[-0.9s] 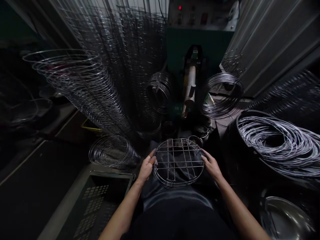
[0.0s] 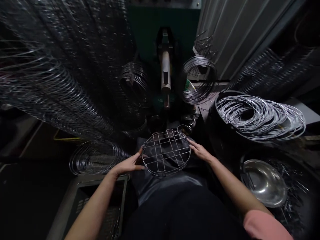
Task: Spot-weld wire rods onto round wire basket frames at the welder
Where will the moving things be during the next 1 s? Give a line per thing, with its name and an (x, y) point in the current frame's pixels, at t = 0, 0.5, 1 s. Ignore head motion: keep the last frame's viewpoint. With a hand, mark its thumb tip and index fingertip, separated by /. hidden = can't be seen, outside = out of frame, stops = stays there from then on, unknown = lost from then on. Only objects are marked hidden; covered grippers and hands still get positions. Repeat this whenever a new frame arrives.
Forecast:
left hand: (145, 166)/(145, 148) (152, 167)/(142, 149) (145, 166)/(146, 144)
right hand: (189, 145)/(186, 138) (186, 160)/(188, 140) (249, 125)/(250, 125)

